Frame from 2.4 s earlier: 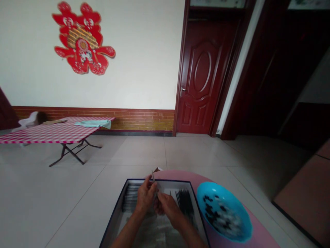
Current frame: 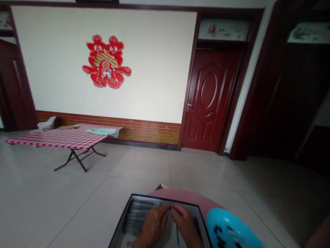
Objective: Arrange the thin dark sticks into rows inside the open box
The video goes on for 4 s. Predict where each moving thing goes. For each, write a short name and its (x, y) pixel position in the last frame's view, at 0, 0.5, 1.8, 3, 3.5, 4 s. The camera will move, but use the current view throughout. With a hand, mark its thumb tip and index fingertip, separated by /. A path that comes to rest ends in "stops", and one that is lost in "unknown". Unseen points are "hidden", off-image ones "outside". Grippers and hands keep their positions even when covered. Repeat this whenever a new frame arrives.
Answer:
clear pen barrel: (168, 210) (166, 212) (167, 211) (169, 214) (169, 217) (168, 217)
left hand: (166, 214)/(172, 208) (168, 214)/(171, 209) (168, 213)/(172, 208) (170, 215)/(171, 224) (171, 214)/(170, 228) unknown
right hand: (172, 210)/(168, 207) (221, 223)/(217, 223) (183, 203)/(181, 196) (175, 209)/(173, 206) (174, 211)/(172, 211) (174, 212)/(171, 214)

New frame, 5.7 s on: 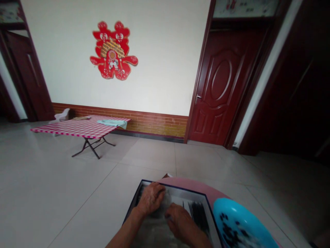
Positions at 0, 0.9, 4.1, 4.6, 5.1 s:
clear pen barrel: hidden (171, 195) (186, 207) (180, 200) (178, 199)
left hand: (164, 192)/(166, 193) (171, 197)/(174, 197) (180, 213)/(193, 203) (180, 203)/(184, 200) (179, 202)/(183, 199)

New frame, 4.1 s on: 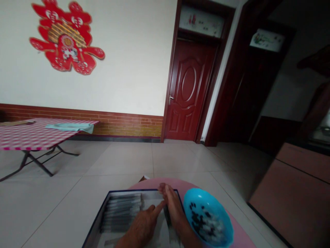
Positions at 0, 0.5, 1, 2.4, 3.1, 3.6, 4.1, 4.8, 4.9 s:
clear pen barrel: (159, 207) (152, 202) (150, 202) (147, 200) (138, 203) (137, 203) (138, 205) stops
left hand: (153, 216)/(165, 202) (152, 206)/(156, 201) (151, 205)/(155, 201) (146, 203)/(150, 202) (145, 204)/(149, 201) (146, 204)/(150, 202) (146, 205)/(150, 205) stops
right hand: (167, 186)/(161, 185) (198, 207)/(195, 206) (191, 194)/(188, 193) unknown

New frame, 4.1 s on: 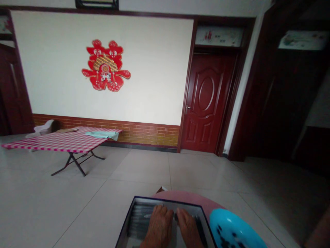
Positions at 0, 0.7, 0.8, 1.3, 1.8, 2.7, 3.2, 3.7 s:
clear pen barrel: (161, 216) (161, 216) (161, 216) (162, 217) (162, 219) (159, 204) (165, 207) (167, 212)
left hand: (169, 218)/(172, 219) (168, 218)/(172, 219) (169, 219)/(172, 219) (169, 219)/(172, 220) (171, 220)/(172, 222) (163, 200)/(158, 192) (165, 210)/(168, 201) (169, 218)/(174, 209)
right hand: (178, 210)/(174, 217) (175, 211)/(173, 219) (175, 211)/(174, 221) (176, 211)/(174, 222) (175, 211)/(174, 225) (169, 221)/(167, 236) (210, 219)/(203, 216) outside

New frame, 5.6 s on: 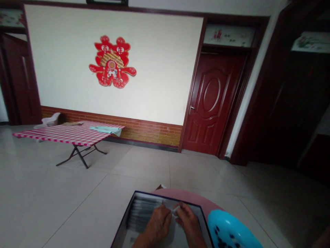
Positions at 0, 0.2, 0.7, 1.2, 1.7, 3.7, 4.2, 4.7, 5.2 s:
clear pen barrel: (170, 212) (170, 213) (170, 212) (170, 212) (152, 198) hidden hidden hidden hidden
clear pen barrel: hidden hidden hidden hidden hidden (151, 228) (164, 212) (167, 204) (167, 206)
thin dark pen refill: hidden hidden hidden hidden hidden hidden hidden (186, 230) (183, 221)
left hand: (170, 214)/(172, 219) (169, 215)/(171, 218) (170, 217)/(173, 221) (169, 214)/(172, 215) (152, 201)/(154, 203) (133, 232)/(137, 231) (159, 208)/(156, 210) (169, 201)/(171, 195) (168, 207)/(171, 201)
right hand: (178, 208)/(175, 206) (177, 209)/(174, 206) (178, 210)/(175, 209) (180, 210)/(179, 207) (177, 211)/(174, 210) (169, 229)/(166, 234) (176, 219)/(172, 219) (193, 224)/(187, 226) (184, 222)/(180, 222)

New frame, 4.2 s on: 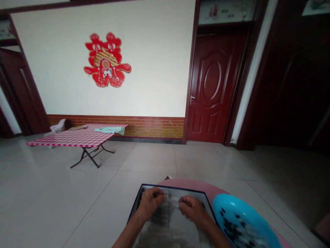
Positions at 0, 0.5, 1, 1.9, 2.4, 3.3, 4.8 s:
clear pen barrel: (170, 200) (173, 192) (173, 194) (175, 197) (170, 204) (181, 198) (177, 197)
thin dark pen refill: hidden (193, 214) (189, 206) (187, 195) (183, 197) hidden hidden
left hand: (164, 196)/(163, 198) (174, 189)/(176, 184) (174, 195)/(176, 190) (177, 197)/(180, 196) (179, 200)/(182, 200) (180, 202)/(184, 193) (179, 201)/(182, 196)
right hand: (181, 205)/(178, 205) (199, 208)/(193, 211) (190, 207)/(186, 207) (189, 192)/(187, 189) (188, 192)/(184, 197) (191, 189)/(189, 189) (213, 194)/(211, 195)

